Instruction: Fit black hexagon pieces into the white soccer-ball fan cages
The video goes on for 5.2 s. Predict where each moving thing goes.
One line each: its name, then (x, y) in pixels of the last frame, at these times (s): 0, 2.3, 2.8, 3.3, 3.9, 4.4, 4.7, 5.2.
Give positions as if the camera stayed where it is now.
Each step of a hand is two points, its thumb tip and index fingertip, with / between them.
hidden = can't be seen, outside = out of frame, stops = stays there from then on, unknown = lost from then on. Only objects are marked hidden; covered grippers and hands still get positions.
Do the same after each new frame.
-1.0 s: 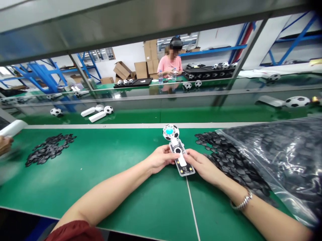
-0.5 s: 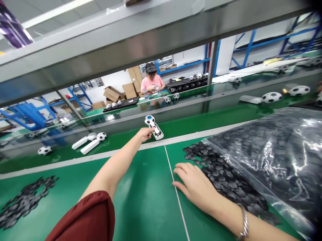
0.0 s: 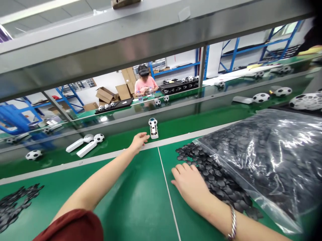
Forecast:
white soccer-ball fan: (80, 143) (112, 134) (129, 157) (146, 190) (145, 195) (146, 194) (147, 192) (143, 187)
black hexagon piece: hidden hidden (167, 178) (161, 190) (158, 200) (159, 197) (159, 194) (149, 197)
left hand: (149, 135)/(148, 134) (108, 138)/(105, 135) (123, 169)/(118, 162) (149, 202)/(145, 170) (161, 207)/(154, 170) (160, 199)/(156, 173) (160, 198)/(157, 173) (140, 189)/(153, 174)
right hand: (176, 179)/(175, 176) (175, 179)/(165, 179) (168, 178)/(166, 178) (163, 191)/(163, 192) (161, 199)/(161, 200) (161, 196)/(158, 177) (161, 195)/(158, 178) (180, 182)/(181, 184)

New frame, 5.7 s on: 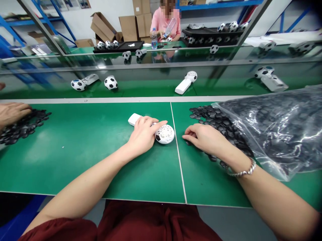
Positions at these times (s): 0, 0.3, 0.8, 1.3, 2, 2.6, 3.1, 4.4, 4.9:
white soccer-ball fan: (154, 129) (155, 129) (154, 129) (156, 130) (156, 130) (157, 131) (158, 131) (160, 128) (161, 127)
black hexagon piece: (185, 137) (186, 133) (172, 137) (170, 140) (169, 142) (170, 143) (171, 144) (159, 143) (159, 142)
black hexagon piece: hidden hidden hidden hidden hidden hidden (196, 124) (182, 129) (173, 140)
left hand: (151, 130)/(165, 122) (151, 131)/(165, 122) (162, 144)/(166, 123) (173, 147)/(169, 125) (171, 144)/(170, 127) (171, 145)/(170, 128) (174, 152)/(171, 129) (164, 147)/(172, 130) (165, 147)/(172, 131)
right hand: (185, 136)/(187, 138) (189, 134)/(186, 135) (177, 137)/(170, 137) (174, 138)/(170, 138) (171, 141)/(169, 127) (200, 122)/(201, 122) (194, 125)/(194, 125) (181, 131)/(173, 128) (176, 139)/(176, 140)

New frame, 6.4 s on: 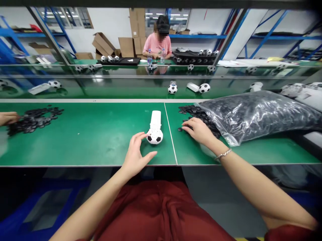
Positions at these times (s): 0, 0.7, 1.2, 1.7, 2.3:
white soccer-ball fan: (155, 129) (155, 127) (156, 141) stops
black hexagon piece: (158, 139) (159, 138) (145, 158) stops
black hexagon piece: (180, 129) (176, 132) (163, 149) (155, 153) (153, 153)
left hand: (154, 151)/(149, 136) (157, 156)/(154, 138) (147, 162)/(154, 147) (149, 161)/(153, 144) (152, 158)/(152, 145)
right hand: (182, 128)/(181, 128) (176, 134)/(177, 134) (165, 151)/(160, 149) (158, 155)/(156, 155) (154, 153)/(155, 154)

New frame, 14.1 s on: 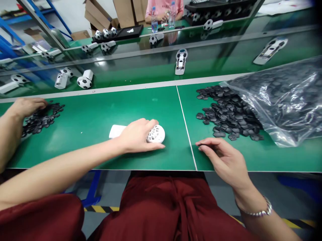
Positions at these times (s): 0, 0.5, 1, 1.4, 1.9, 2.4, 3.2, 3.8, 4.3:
white soccer-ball fan: (141, 134) (156, 147) (153, 152) (156, 148) (164, 147) (164, 136) (154, 141) (155, 135) (167, 131)
black hexagon piece: (198, 145) (184, 155) (172, 153) (171, 152) (171, 151) (167, 151) (160, 149) hidden hidden
black hexagon piece: hidden hidden hidden hidden hidden (209, 140) (172, 155) (170, 155) (167, 157)
left hand: (163, 149)/(158, 127) (173, 156)/(169, 131) (172, 155)/(167, 130) (171, 152)/(168, 130) (167, 150)/(169, 131) (154, 139)/(173, 130) (179, 163)/(174, 132) (174, 160)/(174, 134) (170, 159)/(174, 136)
right hand: (202, 147)/(200, 144) (187, 156)/(185, 156) (173, 154)/(175, 153) (174, 152)/(178, 134) (203, 136)/(205, 133) (206, 138)/(209, 139) (172, 155)/(173, 150) (172, 155)/(173, 137) (225, 136)/(225, 134)

